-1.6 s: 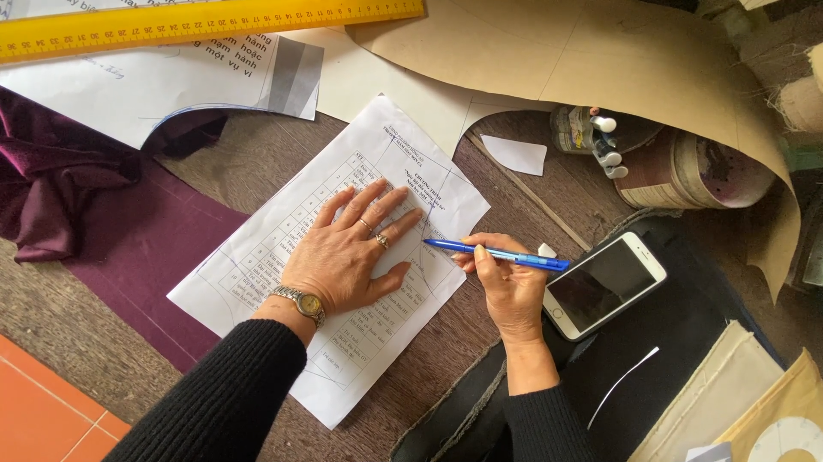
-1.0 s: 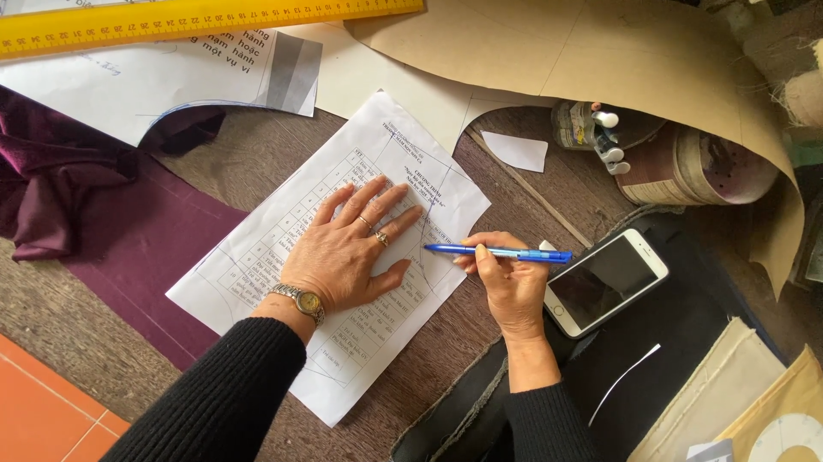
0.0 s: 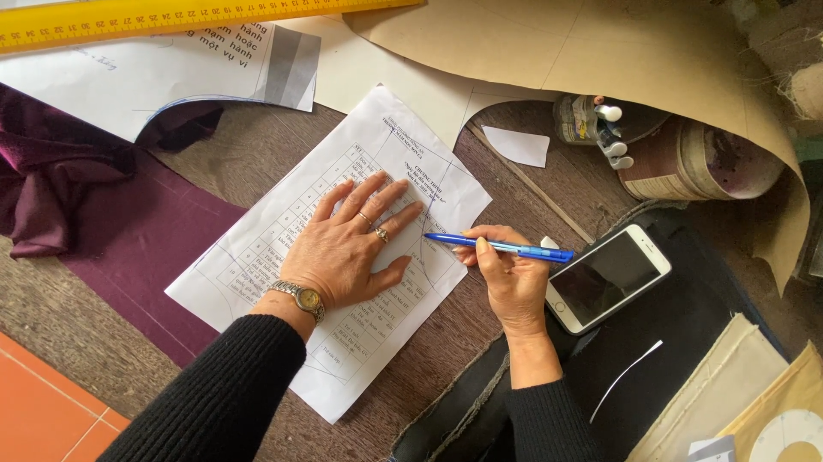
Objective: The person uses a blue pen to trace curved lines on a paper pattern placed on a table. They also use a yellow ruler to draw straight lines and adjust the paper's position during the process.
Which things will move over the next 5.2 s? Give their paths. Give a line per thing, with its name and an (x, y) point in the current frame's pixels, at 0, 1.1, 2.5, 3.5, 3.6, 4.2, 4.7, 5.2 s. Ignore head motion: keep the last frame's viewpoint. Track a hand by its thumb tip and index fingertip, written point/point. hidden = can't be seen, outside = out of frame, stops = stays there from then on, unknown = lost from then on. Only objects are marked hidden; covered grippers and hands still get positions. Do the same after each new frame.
right hand: (477, 239)/(464, 238) (474, 245)/(463, 249) (471, 252)/(462, 252) (475, 254)/(465, 258) (475, 256)/(466, 263) (472, 262)/(466, 263) (473, 264)/(468, 266) (476, 263)/(472, 268)

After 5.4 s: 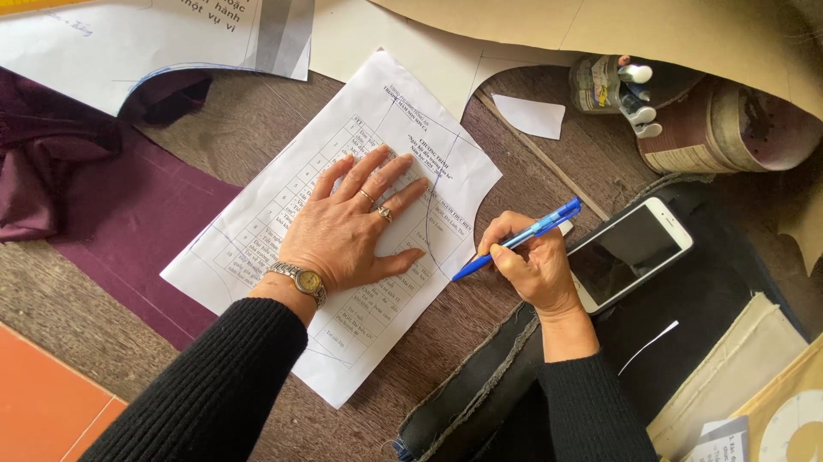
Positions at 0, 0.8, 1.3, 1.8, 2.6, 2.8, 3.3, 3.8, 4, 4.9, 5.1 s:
blue ballpoint pen: (517, 241) (517, 240) (515, 239) (514, 240) (547, 233) (533, 319) (456, 376) (435, 358) (435, 357) (487, 370) (479, 379)
white paper pattern with printed table: (333, 230) (333, 230) (333, 230) (335, 230) (338, 230) (343, 229) (345, 244) (345, 248) (346, 247) (333, 245) (326, 237)
right hand: (487, 243)/(483, 251) (487, 244)/(484, 252) (488, 243)/(484, 251) (483, 242)/(479, 247) (526, 225)/(505, 213) (515, 305)/(500, 276) (436, 358)/(439, 325) (418, 338)/(421, 312) (419, 338)/(421, 314) (461, 342)/(486, 320) (461, 357)/(478, 322)

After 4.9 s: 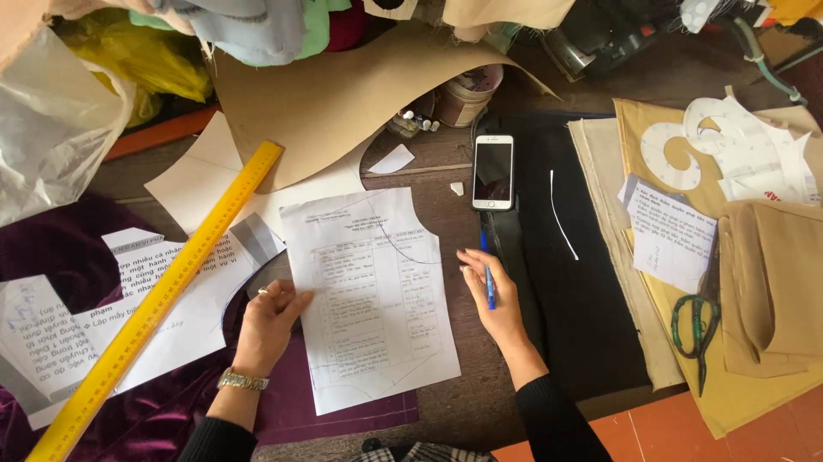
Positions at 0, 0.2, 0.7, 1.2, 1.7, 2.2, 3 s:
blue ballpoint pen: (487, 269) (484, 273) (513, 298) (524, 293) (523, 289) (522, 288) (546, 249)
white paper pattern with printed table: (370, 300) (364, 293) (406, 299) (408, 301) (412, 302) (410, 302) (364, 292)
left hand: (314, 294)/(310, 293) (304, 297)/(297, 296) (356, 325)/(361, 311) (376, 331)/(380, 329) (379, 329)/(385, 323) (379, 328)/(385, 315) (344, 327)/(330, 350)
right hand: (465, 271)/(464, 252) (465, 270)/(460, 255) (483, 281)/(481, 281) (500, 276)/(492, 277) (498, 273)/(492, 277) (497, 276)/(491, 275) (537, 256)/(545, 245)

